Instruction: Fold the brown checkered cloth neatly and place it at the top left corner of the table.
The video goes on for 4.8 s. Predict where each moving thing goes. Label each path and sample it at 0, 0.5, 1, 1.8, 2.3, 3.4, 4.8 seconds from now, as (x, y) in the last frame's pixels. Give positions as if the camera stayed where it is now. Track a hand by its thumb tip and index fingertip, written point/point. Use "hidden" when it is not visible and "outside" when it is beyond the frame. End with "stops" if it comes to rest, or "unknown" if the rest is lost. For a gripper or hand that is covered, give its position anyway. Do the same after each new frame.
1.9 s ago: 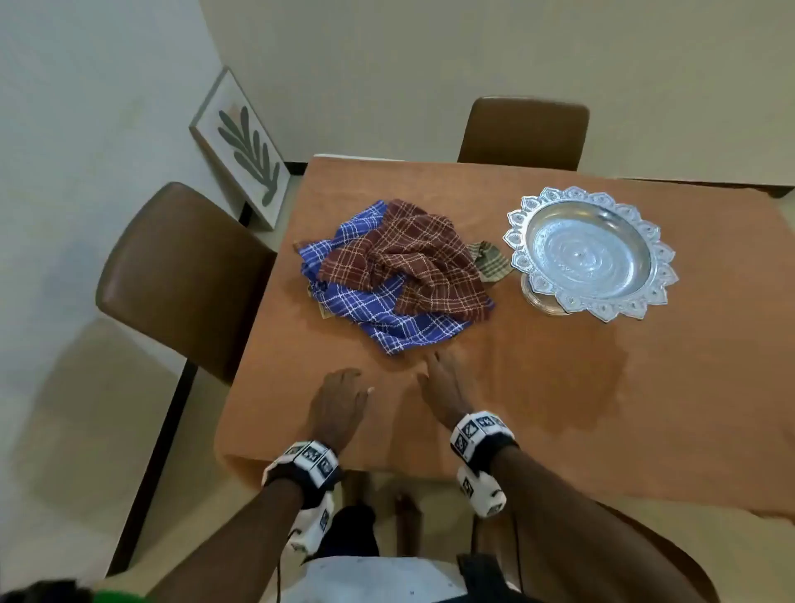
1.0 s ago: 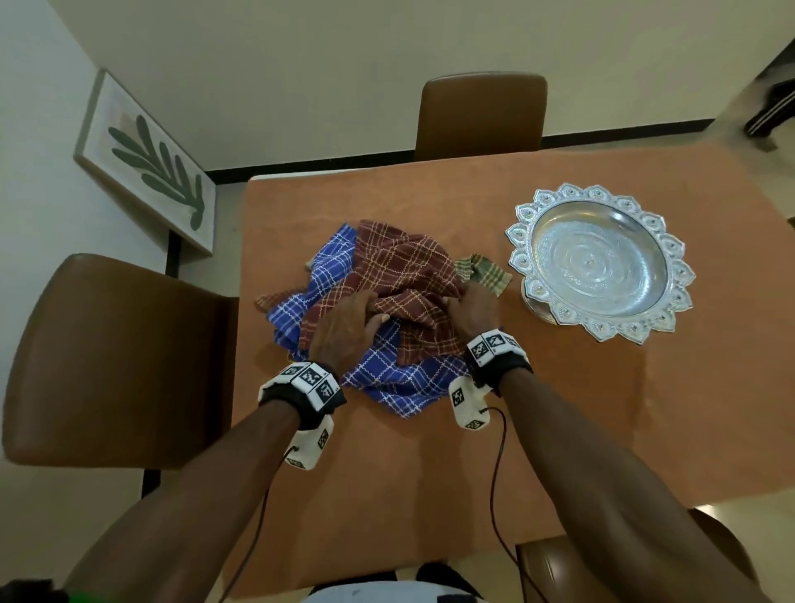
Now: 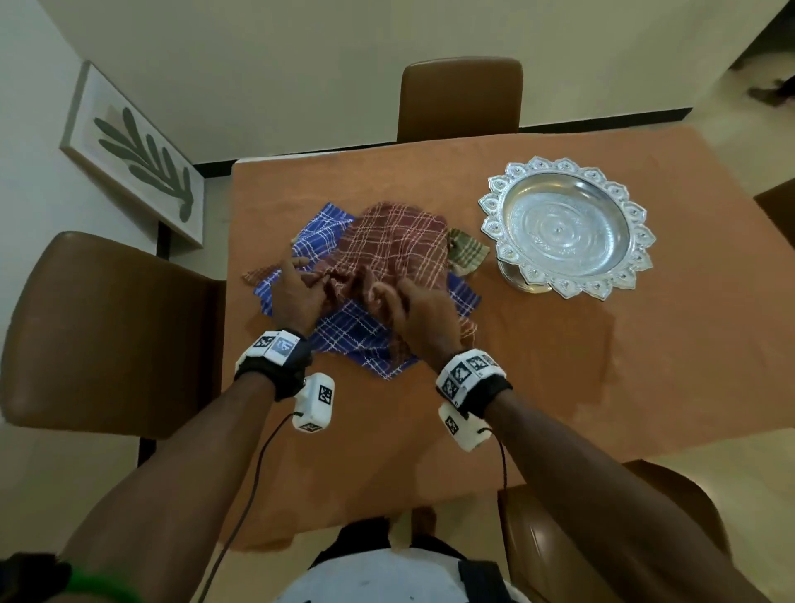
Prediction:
brown checkered cloth: (391, 259) (371, 421) (375, 407) (385, 410) (386, 412) (389, 414) (381, 425)
left hand: (328, 275)/(307, 263) (273, 397)/(241, 396) (252, 393)/(243, 394) (297, 422)/(281, 429) (291, 424)/(275, 419) (265, 480)/(257, 481) (254, 426)/(246, 435)
right hand: (382, 286)/(394, 298) (407, 364)/(417, 374) (487, 349)/(489, 346) (485, 360)/(491, 366) (505, 336)/(507, 340) (501, 372)/(515, 383) (471, 349)/(477, 349)

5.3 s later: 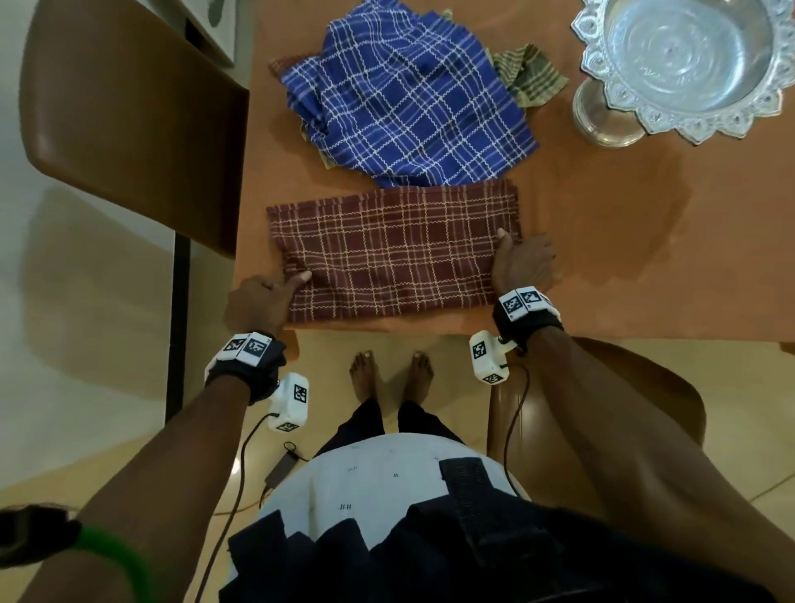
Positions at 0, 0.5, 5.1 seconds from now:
brown checkered cloth: (395, 251) (401, 257) (414, 244)
left hand: (309, 264)/(285, 297) (310, 308)/(289, 325) (334, 231)/(311, 231)

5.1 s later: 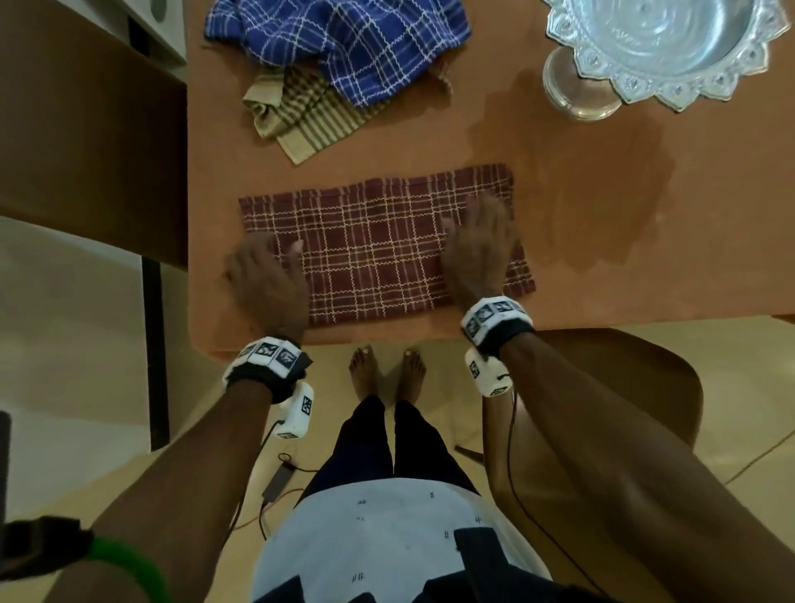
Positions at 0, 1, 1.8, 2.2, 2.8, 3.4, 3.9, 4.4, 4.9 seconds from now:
brown checkered cloth: (383, 245) (385, 246) (384, 244) (382, 245) (380, 248) (379, 248) (380, 239) (377, 233) (344, 244)
left hand: (292, 239)/(269, 241) (324, 239)/(289, 216) (305, 256)/(271, 227) (362, 232)/(345, 198) (351, 243)/(324, 213) (306, 255)/(273, 223) (486, 214)/(465, 214) (534, 204)/(485, 208) (326, 194)/(302, 198)
right hand: (449, 230)/(463, 214) (458, 237)/(487, 203) (468, 243)/(492, 217) (411, 216)/(431, 180) (386, 238)/(408, 199) (461, 237)/(488, 202) (502, 253)/(543, 251) (475, 243)/(478, 234) (316, 301)/(315, 279)

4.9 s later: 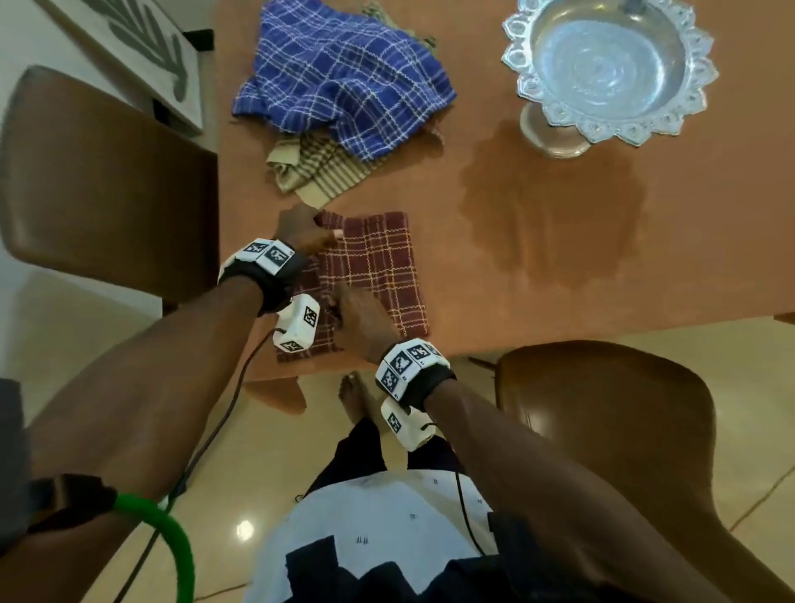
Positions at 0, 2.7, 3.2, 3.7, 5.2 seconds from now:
brown checkered cloth: (360, 276) hidden (330, 287) (332, 287) (336, 227)

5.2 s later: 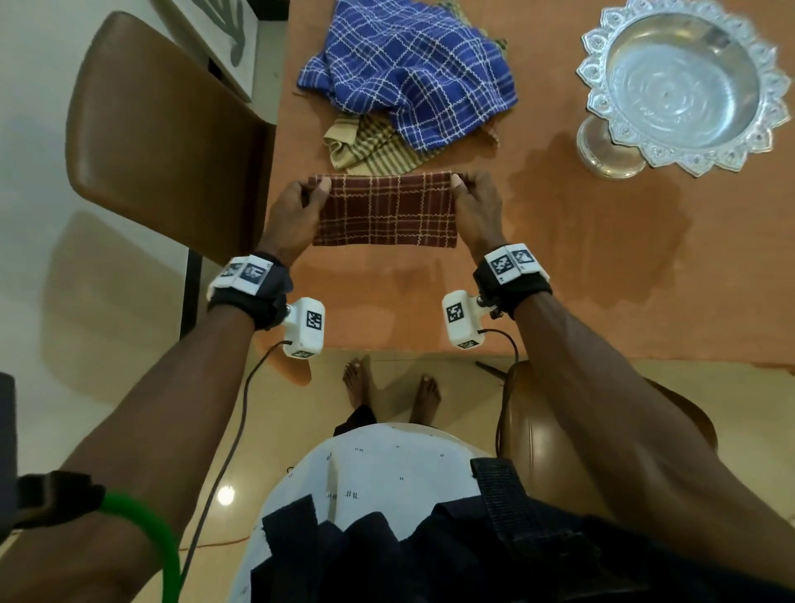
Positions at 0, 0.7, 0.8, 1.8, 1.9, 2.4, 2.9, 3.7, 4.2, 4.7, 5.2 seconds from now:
brown checkered cloth: (386, 210) (385, 241) (386, 241) (396, 244) (398, 243) (378, 237) (353, 242) (347, 251) (354, 231) (414, 106) outside
left hand: (326, 180)/(322, 191) (349, 211)/(327, 212) unknown
right hand: (457, 179)/(454, 185) (422, 221)/(431, 202) unknown

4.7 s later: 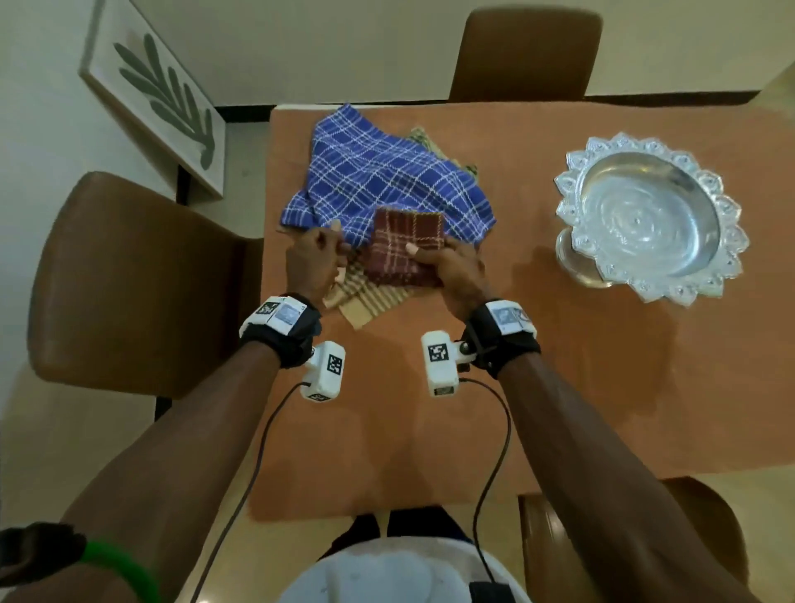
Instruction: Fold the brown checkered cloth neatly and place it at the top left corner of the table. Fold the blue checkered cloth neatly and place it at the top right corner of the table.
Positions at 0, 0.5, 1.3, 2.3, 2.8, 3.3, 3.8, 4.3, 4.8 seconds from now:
brown checkered cloth: (405, 246) (402, 101) (313, 122) (312, 113) stops
blue checkered cloth: (379, 180) (397, 208) (392, 184) (392, 184) (392, 184) (395, 192) (397, 194) (379, 261) (444, 310)
left hand: (337, 224)/(342, 244) (413, 185)/(388, 175) (274, 125)/(269, 145) (274, 104)/(264, 111) (274, 116)/(260, 123) (360, 186)/(341, 188) (393, 159)/(360, 167) (312, 229)/(309, 223) (195, 294)/(199, 290)
right hand: (408, 254)/(410, 247) (403, 101)/(404, 111) (320, 118)/(316, 118) (355, 95)/(360, 96) (368, 81)/(380, 88) (410, 163)/(430, 153) (366, 237)/(357, 221) (414, 357)/(412, 334) (582, 298)/(566, 265)

